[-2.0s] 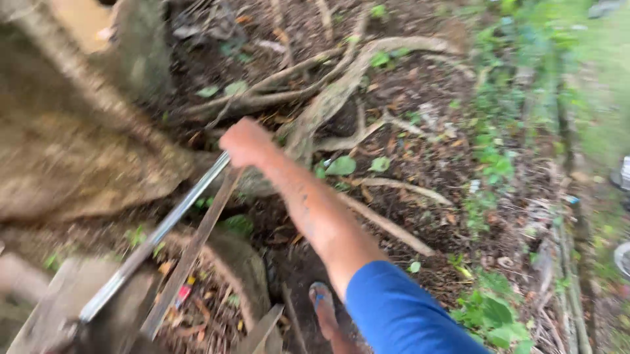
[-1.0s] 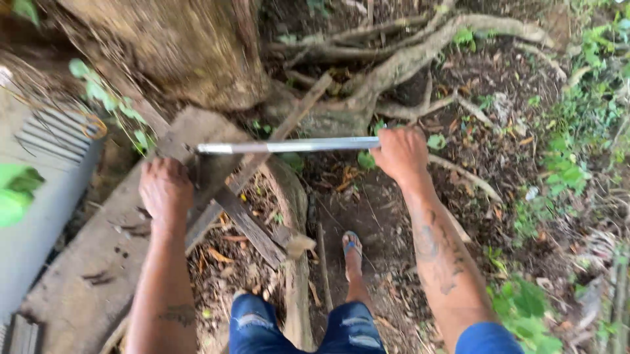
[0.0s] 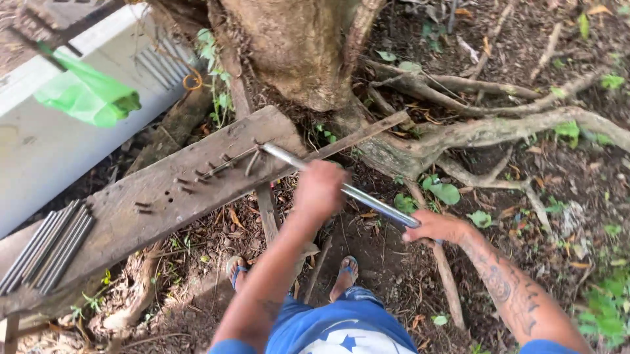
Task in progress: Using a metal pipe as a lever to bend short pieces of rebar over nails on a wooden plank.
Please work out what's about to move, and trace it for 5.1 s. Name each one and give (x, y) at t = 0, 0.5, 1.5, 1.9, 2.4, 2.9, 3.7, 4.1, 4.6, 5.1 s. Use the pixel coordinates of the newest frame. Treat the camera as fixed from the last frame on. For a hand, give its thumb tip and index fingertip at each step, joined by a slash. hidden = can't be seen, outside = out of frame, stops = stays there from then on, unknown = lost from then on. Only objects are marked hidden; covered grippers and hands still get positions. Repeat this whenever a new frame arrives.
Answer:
long shiny metal pipe: (346, 189) (345, 200) (213, 255) (234, 241) (264, 253) (270, 260) (271, 269) (268, 268) (266, 266) (271, 262)
left hand: (336, 185)/(337, 184) (423, 244)/(407, 239) outside/(166, 347) (216, 333)/(214, 314) (252, 314)/(244, 296) (261, 323)/(250, 301) (259, 330)/(252, 318) (256, 328)/(249, 318) (251, 326)/(244, 323) (261, 321)/(254, 318)
right hand: (405, 240)/(416, 236) (424, 261)/(423, 251) unknown

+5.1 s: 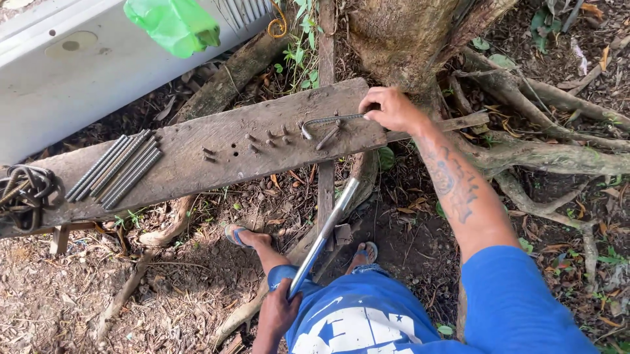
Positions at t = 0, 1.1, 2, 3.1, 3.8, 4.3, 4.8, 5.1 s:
long shiny metal pipe: (322, 239) (362, 166) (476, 168) (481, 88) (472, 102) (474, 105) (453, 108) (449, 111)
short piece of rebar: (328, 120) (343, 123) (344, 119) (347, 117) (350, 115) (343, 118) (336, 115) (332, 116)
left hand: (300, 295)/(293, 288) (338, 233)/(333, 227) (325, 123)/(327, 118) stops
right hand: (365, 119)/(362, 115) (370, 167)/(364, 164) (453, 169)/(456, 161) (467, 103)/(452, 94) (459, 115)/(448, 104) (459, 115)/(446, 105) (440, 120)/(428, 108) (442, 122)/(425, 110)

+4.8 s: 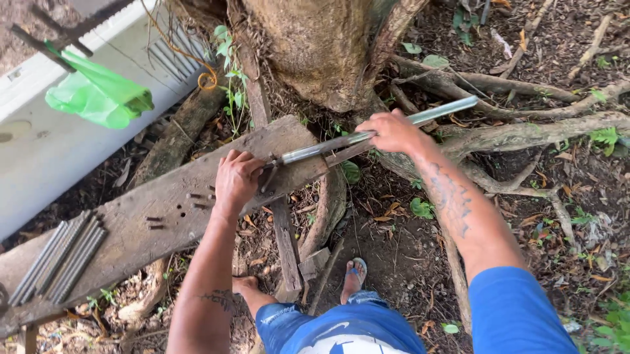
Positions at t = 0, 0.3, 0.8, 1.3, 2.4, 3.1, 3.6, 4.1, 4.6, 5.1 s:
long shiny metal pipe: (380, 130) (378, 133) (380, 133) (378, 134) (387, 134) (385, 138) (388, 139) (394, 139) (392, 178) (377, 191)
short piece of rebar: (268, 165) (266, 167) (263, 168) (262, 170) (270, 170) (268, 172) (269, 171) (269, 161) (276, 154) (260, 161)
left hand: (262, 171)/(264, 166) (263, 169)/(264, 165) (247, 166)/(254, 155) (254, 198)/(233, 151) (258, 200)/(235, 150) (255, 202)/(233, 152) (251, 200)/(233, 151) (255, 193)/(235, 142) (260, 180)/(244, 135) (244, 182)/(232, 154)
right hand: (372, 144)/(358, 134) (374, 144)/(357, 136) (375, 143)/(359, 133) (372, 143)/(360, 131) (450, 123)/(449, 124) (442, 129)/(449, 127) (454, 125)/(459, 125) (466, 139)/(470, 137) (455, 211)/(464, 216) (430, 233)/(441, 236)

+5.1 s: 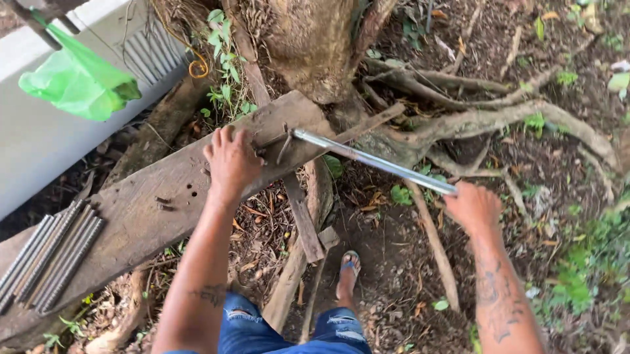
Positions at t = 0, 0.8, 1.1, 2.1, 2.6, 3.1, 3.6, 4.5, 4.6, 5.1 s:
long shiny metal pipe: (386, 166) (381, 172) (386, 174) (385, 193) (342, 233) (339, 243) (345, 241) (332, 246) (330, 250) (349, 241)
short piece of rebar: (274, 141) (287, 149) stops
left hand: (260, 162)/(247, 132) (412, 182)/(413, 182) (435, 197)/(433, 192) (487, 253)/(474, 254) unknown
right hand: (445, 194)/(455, 196) (446, 203)/(455, 204) (449, 201)/(445, 195) (402, 223)/(405, 215) (336, 275)/(342, 272) (332, 280)/(337, 279) (344, 271)/(348, 271) (338, 287)/(341, 285) (340, 291)/(344, 287) (372, 337)/(357, 332)

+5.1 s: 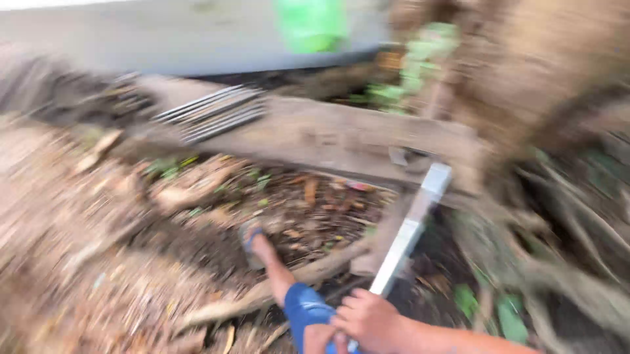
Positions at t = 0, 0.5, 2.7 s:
long shiny metal pipe: (396, 258) (373, 245) (370, 279)
left hand: (341, 331)/(338, 330) (261, 305)/(257, 305) (303, 344)/(296, 328)
right hand: (351, 339)/(343, 323) (302, 328)/(294, 321) (383, 294)/(385, 294)

